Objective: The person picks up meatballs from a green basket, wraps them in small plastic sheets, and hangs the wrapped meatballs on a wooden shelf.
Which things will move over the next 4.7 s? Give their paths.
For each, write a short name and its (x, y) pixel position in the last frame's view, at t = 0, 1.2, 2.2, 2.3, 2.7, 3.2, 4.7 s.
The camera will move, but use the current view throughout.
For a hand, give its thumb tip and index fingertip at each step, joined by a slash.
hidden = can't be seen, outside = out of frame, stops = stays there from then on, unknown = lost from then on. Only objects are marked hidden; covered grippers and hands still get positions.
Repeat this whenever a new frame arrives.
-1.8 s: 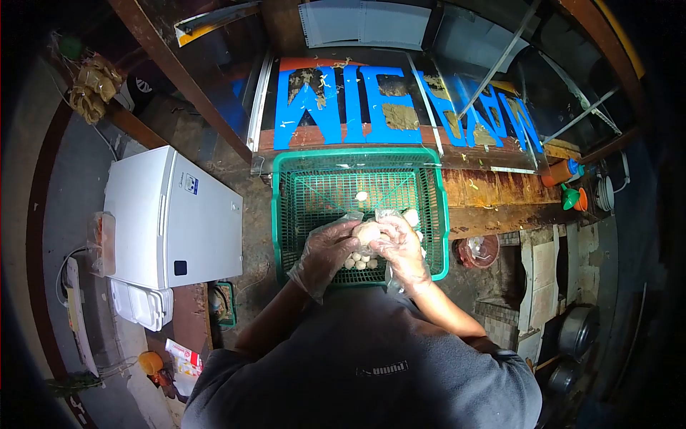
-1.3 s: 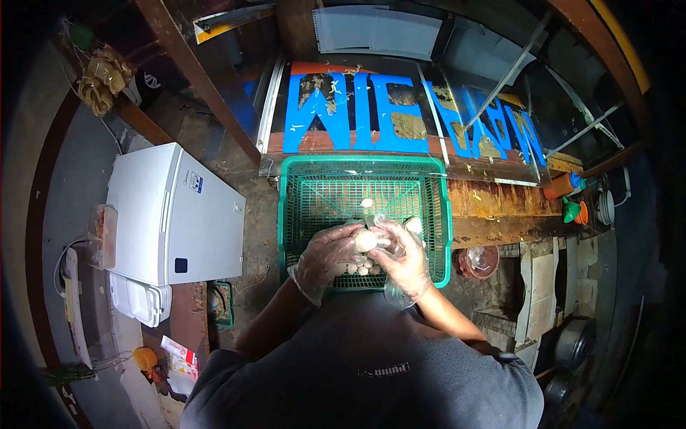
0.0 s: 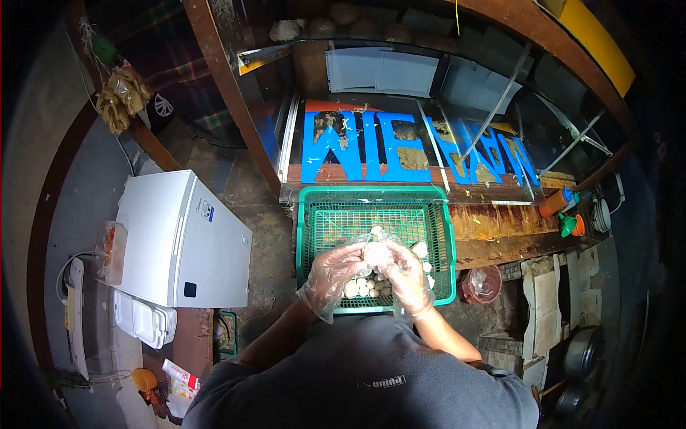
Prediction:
large pale meatball: (375, 254) (385, 260) (366, 253) (365, 255) (383, 238) (438, 165) (466, 49)
left hand: (362, 265)/(366, 246) (373, 267)/(377, 251) (349, 256)/(355, 253) (347, 255)/(353, 253) (368, 235)/(377, 220) (425, 168)/(426, 155) (470, 72)/(455, 49)
right hand: (382, 262)/(384, 241) (385, 272)/(389, 248) (375, 261)/(376, 244) (365, 270)/(373, 246) (386, 253)/(392, 226) (434, 184)/(448, 156) (467, 70)/(475, 53)

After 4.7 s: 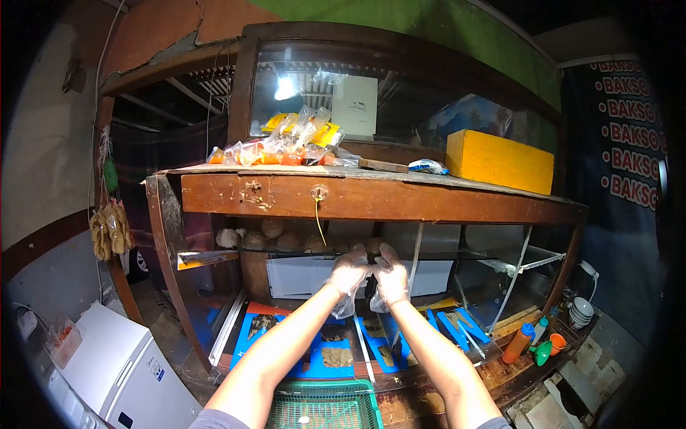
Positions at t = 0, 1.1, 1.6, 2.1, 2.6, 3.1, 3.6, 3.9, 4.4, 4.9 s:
large pale meatball: outside outside outside outside outside outside outside (320, 423) outside outside
left hand: (373, 267)/(364, 249) (277, 420)/(281, 406) outside/(299, 426) outside/(322, 425) outside/(334, 422) outside/(330, 428) outside/(324, 425) (314, 428)/(316, 417) outside/(293, 422) outside/(283, 422)
right hand: (374, 266)/(382, 247) (342, 424)/(347, 407) outside outside/(349, 427) outside outside outside/(331, 428) outside/(324, 418) outside/(303, 419) outside/(290, 421)

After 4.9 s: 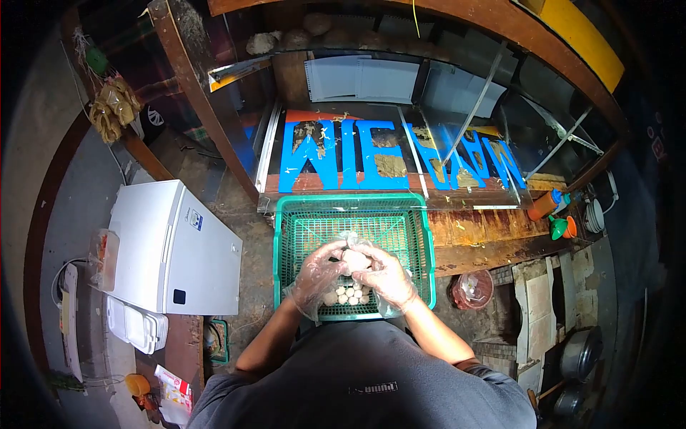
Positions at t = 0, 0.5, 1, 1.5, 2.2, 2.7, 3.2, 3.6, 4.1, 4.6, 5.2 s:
large pale meatball: (355, 260) (352, 257) (352, 260) (358, 255) (357, 256) (345, 258) (339, 261) (351, 253) (386, 220) (411, 160) (437, 55)
left hand: (346, 266)/(348, 249) (343, 269)/(344, 246) (336, 272)/(341, 253) (336, 267)/(344, 251) (326, 249)/(336, 242) (329, 263)/(337, 250) (323, 263)/(331, 248) (339, 254)/(344, 244) (375, 227)/(372, 213) (400, 165)/(398, 155) (434, 65)/(426, 47)
right hand: (355, 277)/(354, 247) (357, 271)/(361, 245) (363, 272)/(365, 250) (373, 258)/(365, 243) (364, 266)/(362, 246) (353, 271)/(352, 250) (342, 271)/(348, 252) (357, 265)/(357, 249) (389, 232)/(393, 210) (411, 171)/(418, 152) (436, 61)/(444, 52)

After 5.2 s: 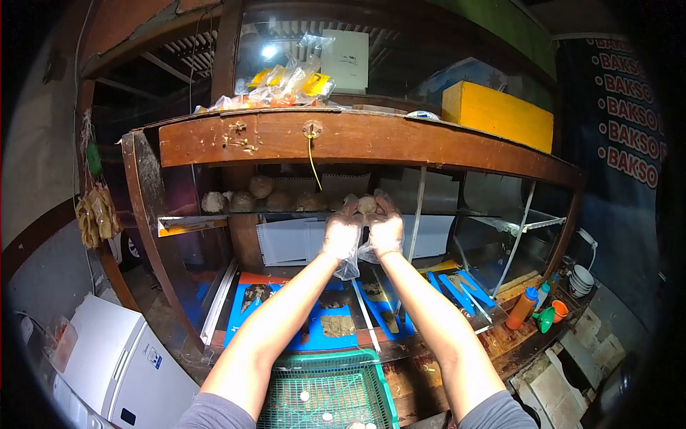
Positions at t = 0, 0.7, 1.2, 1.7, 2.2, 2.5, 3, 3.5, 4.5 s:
large pale meatball: outside outside outside outside outside outside outside (321, 421) (276, 426)
left hand: (362, 215)/(355, 198) (357, 218)/(351, 201) (317, 288)/(319, 262) (314, 396)/(319, 376) outside/(324, 420) outside outside/(329, 426) (313, 423)/(316, 421) (266, 421)/(277, 416)
right hand: (366, 210)/(374, 199) (371, 223)/(377, 202) (356, 297)/(359, 266) (342, 397)/(346, 371) outside/(337, 411) outside/(331, 423) outside outside/(321, 410) outside/(280, 415)

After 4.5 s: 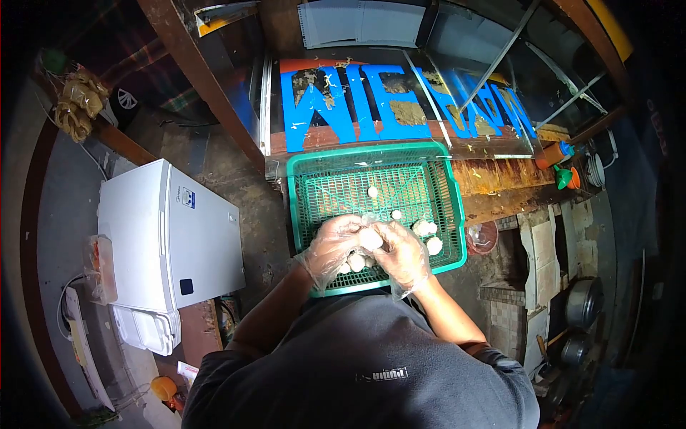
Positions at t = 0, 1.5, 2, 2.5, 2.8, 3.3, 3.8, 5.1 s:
large pale meatball: (370, 239) (412, 232) (410, 236) (398, 241) (388, 245) (367, 248) (379, 240) (451, 55)
left hand: (364, 237)/(370, 226) (407, 242)/(405, 227) (401, 247)/(397, 230) (388, 254)/(388, 232) (365, 254)/(373, 238) (352, 251)/(357, 233) (366, 251)/(370, 235) (448, 62)/(439, 47)
right hand: (370, 249)/(374, 224) (415, 245)/(413, 223) (417, 248)/(425, 227) (400, 255)/(401, 225) (388, 261)/(390, 233) (375, 265)/(376, 233) (386, 250)/(384, 230) (450, 74)/(455, 47)

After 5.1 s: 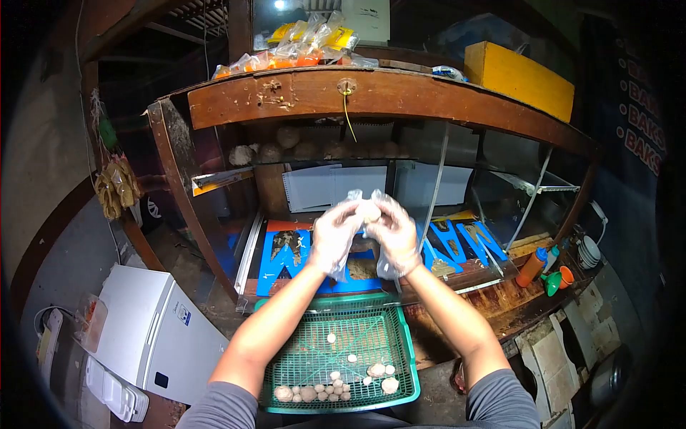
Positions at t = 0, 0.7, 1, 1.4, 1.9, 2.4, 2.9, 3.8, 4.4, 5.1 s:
large pale meatball: (368, 211) (370, 155) (374, 152) (377, 150) hidden hidden hidden hidden hidden hidden
large pale meatball: (283, 394) (283, 394) (283, 394) (283, 394) (283, 394) (283, 394) hidden hidden hidden (303, 362)
left hand: (363, 218)/(359, 206) (365, 156)/(363, 148) (373, 155)/(372, 148) (376, 164)/(369, 144) (365, 206)/(360, 180) (326, 324)/(321, 300) (296, 378)/(297, 356) (269, 388)/(273, 385) (283, 390)/(277, 386) (291, 368)/(294, 361)
right hand: (369, 228)/(373, 203) (373, 158)/(377, 149) (374, 153)/(373, 149) (385, 157)/(391, 143) (376, 215)/(384, 185) (372, 330)/(369, 315) (356, 357)/(356, 345) (287, 386)/(289, 368) (286, 392)/(295, 387) (300, 370)/(302, 352)

